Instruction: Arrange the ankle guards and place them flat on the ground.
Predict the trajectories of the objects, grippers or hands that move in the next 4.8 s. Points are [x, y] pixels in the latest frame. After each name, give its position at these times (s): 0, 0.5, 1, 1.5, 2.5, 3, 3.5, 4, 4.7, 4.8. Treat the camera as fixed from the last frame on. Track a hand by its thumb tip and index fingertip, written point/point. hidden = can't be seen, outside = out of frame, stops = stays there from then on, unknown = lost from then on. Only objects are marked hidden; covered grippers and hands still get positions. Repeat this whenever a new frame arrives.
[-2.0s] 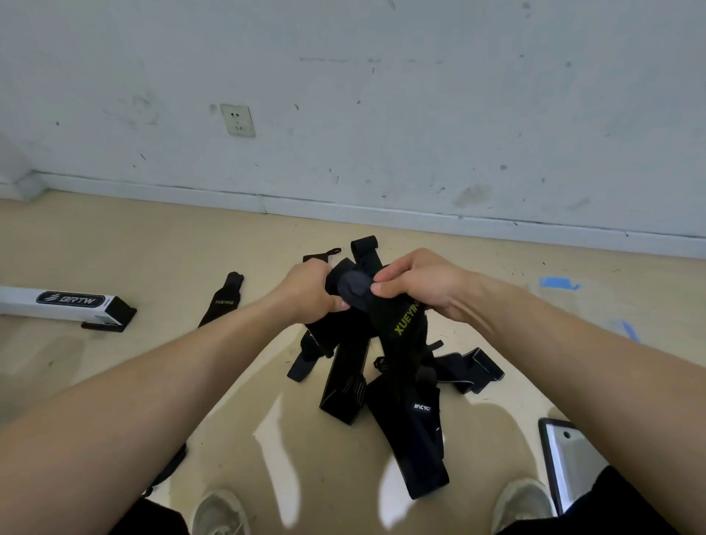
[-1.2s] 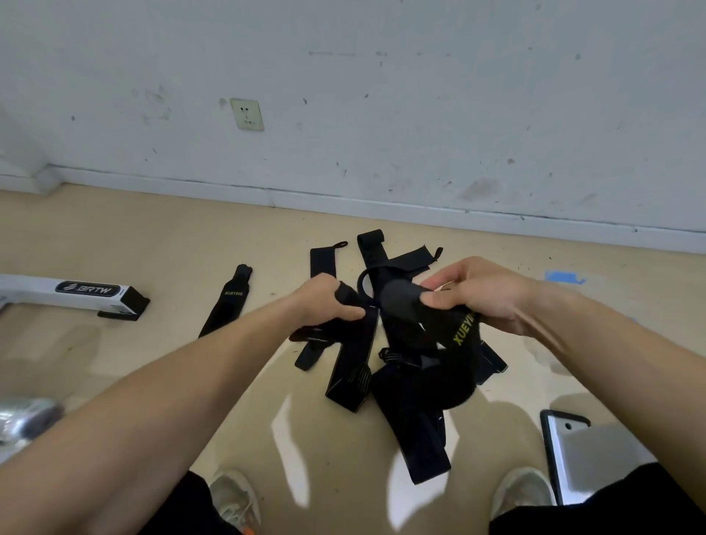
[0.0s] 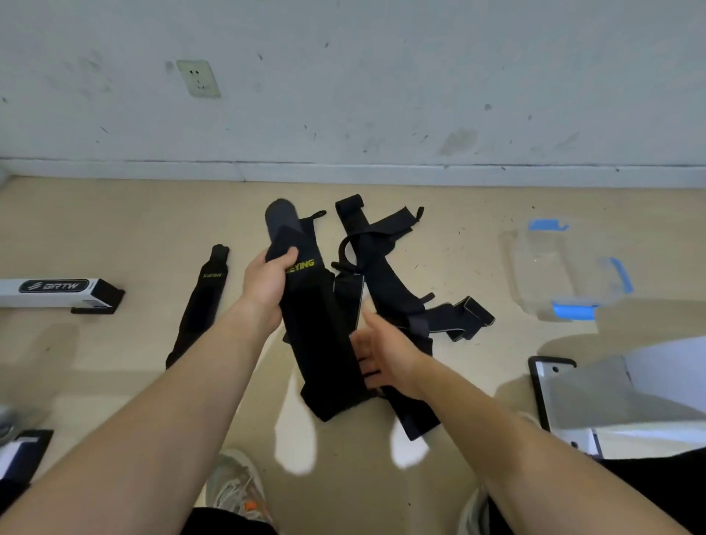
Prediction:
black XUEYING ankle guard: [314, 320] [332, 346] [350, 355] [352, 339] [359, 377] [348, 385] [360, 341] [373, 345] [352, 347] [350, 350]
black XTEP ankle guard: [381, 237] [381, 237] [381, 237] [381, 254] [380, 279] [375, 283] [383, 274] [388, 273] [399, 280] [397, 284]
left hand: [299, 249]/[301, 243] [322, 292]/[326, 294] [359, 306]/[362, 309] [352, 283]/[363, 286] [369, 344]/[375, 350] [359, 354]/[357, 353] [370, 283]/[366, 286] [386, 300]/[392, 302] [344, 293]/[355, 296] [338, 297]/[344, 302]
right hand: [361, 309]/[337, 348] [394, 305]/[389, 302] [390, 303]/[407, 290] [394, 256]/[395, 255] [386, 337]/[389, 345] [369, 312]/[384, 301] [394, 295]/[393, 301] [377, 287]/[388, 298] [424, 303]/[408, 284] [420, 303]/[413, 291]

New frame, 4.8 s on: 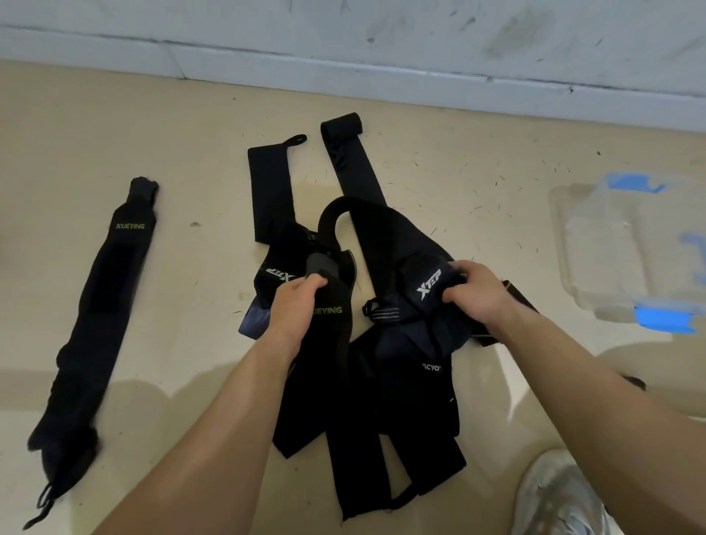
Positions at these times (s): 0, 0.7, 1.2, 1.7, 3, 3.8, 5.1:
black XUEYING ankle guard: [336, 364] [341, 379] [336, 373] [327, 374] [352, 378] [358, 380] [344, 381]
black XUEYING ankle guard: hidden hidden [343, 291] [347, 291] [408, 316] [420, 335] [486, 302]
black XTEP ankle guard: [421, 274] [385, 262] [411, 244] [456, 353] stops
left hand: [322, 281]/[330, 287] [338, 318]/[340, 322] [312, 317]/[319, 326] [291, 296]/[310, 294] [322, 270]/[356, 273] [347, 277]/[372, 275] [339, 254]/[351, 272]
right hand: [447, 296]/[436, 275] [366, 235]/[349, 218] [368, 255]/[345, 206] [368, 298]/[369, 283] [404, 279]/[387, 272] [399, 281]/[390, 287] [461, 217]/[456, 235]

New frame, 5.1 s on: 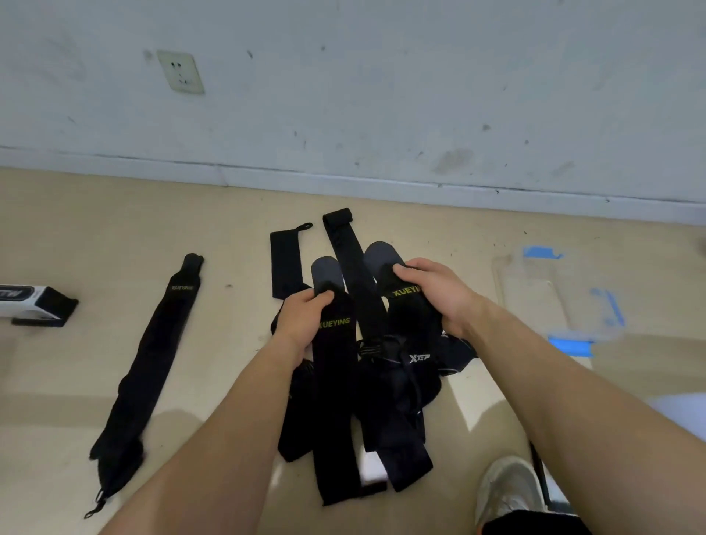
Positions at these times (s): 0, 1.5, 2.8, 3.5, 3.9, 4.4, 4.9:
black XUEYING ankle guard: [334, 370] [350, 253] [292, 273] [239, 323] [227, 329] [203, 342] [192, 350]
black XUEYING ankle guard: [411, 314] [380, 250] [299, 273] [242, 322] [229, 328] [204, 340] [193, 348]
left hand: [332, 292]/[338, 302] [332, 167]/[370, 163] [259, 173]/[283, 194] [240, 397]/[243, 390] [214, 391]/[216, 398] [195, 423]/[190, 402] [190, 422]/[172, 415]
right hand: [392, 268]/[392, 278] [373, 170]/[383, 166] [292, 179]/[286, 168] [255, 234]/[257, 230] [245, 281]/[245, 262] [224, 362]/[215, 342] [208, 398]/[199, 373]

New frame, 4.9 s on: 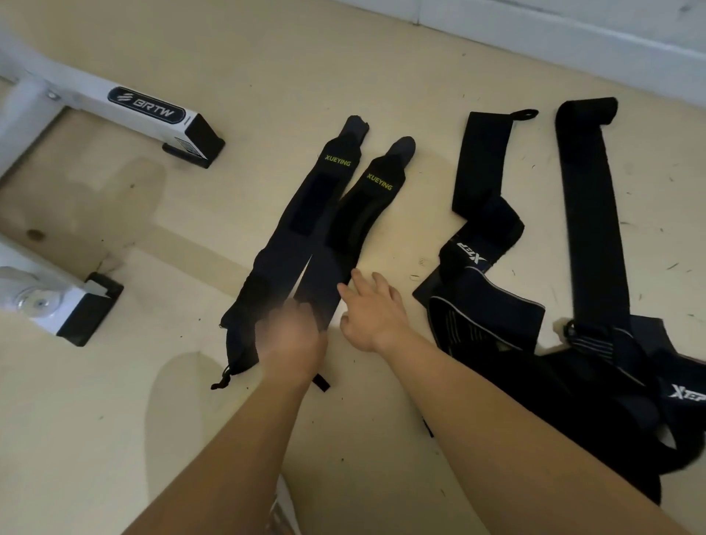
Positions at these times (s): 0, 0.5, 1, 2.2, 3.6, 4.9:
black XUEYING ankle guard: [340, 248] [357, 237] stops
black XUEYING ankle guard: [342, 246] [361, 238] stops
black XTEP ankle guard: [485, 215] [485, 215] [485, 215] [592, 188] [653, 477] [549, 409]
black XTEP ankle guard: [673, 403] [673, 403] [673, 403] [673, 403] [673, 403] [691, 421]
left hand: [322, 332]/[303, 315] [410, 345]/[390, 319] [557, 374]/[542, 344] [625, 158]/[654, 170] outside [613, 349]/[620, 347]
right hand: [348, 316]/[342, 279] [449, 360]/[445, 323] [640, 417]/[621, 383] outside/[705, 167] outside outside

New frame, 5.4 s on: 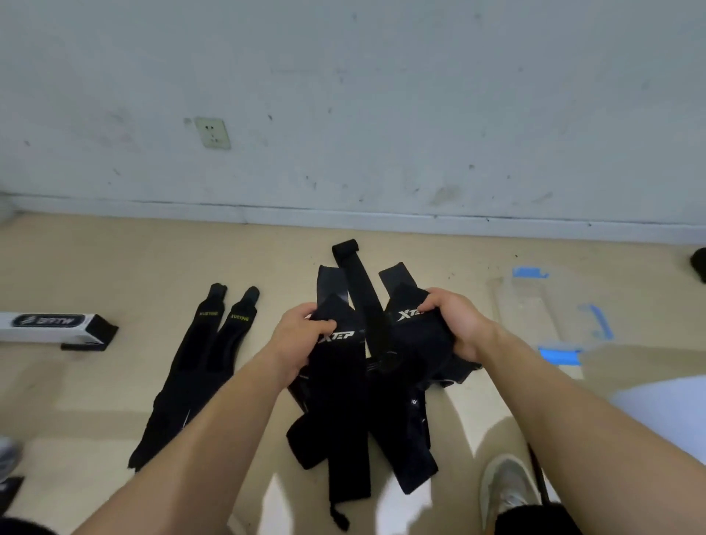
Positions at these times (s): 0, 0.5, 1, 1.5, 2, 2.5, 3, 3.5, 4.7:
black XTEP ankle guard: [342, 381] [339, 328] [346, 350] [357, 353] [339, 358] [266, 329] [259, 328] [258, 355] [245, 390]
black XTEP ankle guard: [417, 336] [416, 319] [365, 349] [370, 350] [342, 361] [265, 332] [258, 328] [257, 354] [245, 389]
left hand: [332, 327]/[340, 315] [322, 258]/[346, 269] [330, 276]/[352, 279] [347, 274]/[366, 281] [322, 281]/[333, 274] [277, 354]/[280, 345] [264, 406]/[266, 394] [245, 432]/[243, 436] [230, 449]/[228, 426]
right hand: [423, 313]/[410, 307] [410, 249]/[399, 249] [362, 281]/[370, 270] [363, 279]/[378, 276] [334, 287]/[334, 285] [269, 253]/[266, 249] [275, 261]/[275, 258] [286, 286]/[289, 283] [247, 375]/[247, 352]

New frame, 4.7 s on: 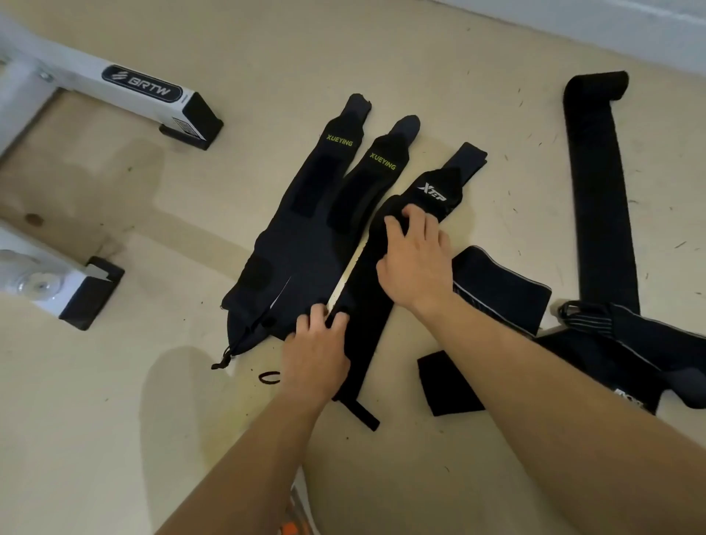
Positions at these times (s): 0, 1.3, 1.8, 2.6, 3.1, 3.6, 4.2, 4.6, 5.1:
black XTEP ankle guard: [375, 276] [440, 290] stops
black XTEP ankle guard: [377, 276] [444, 292] stops
black INCYO ankle guard: [612, 392] [612, 392] [598, 397] [639, 405] [696, 381] outside [663, 331] [601, 308] outside
left hand: [340, 344]/[343, 312] [488, 371]/[480, 342] [554, 411]/[557, 353] [592, 451]/[606, 417] outside outside outside [604, 210]/[588, 182] outside
right hand: [386, 259]/[392, 222] [630, 338]/[622, 312] [654, 414]/[663, 418] outside/[698, 419] outside outside outside outside outside

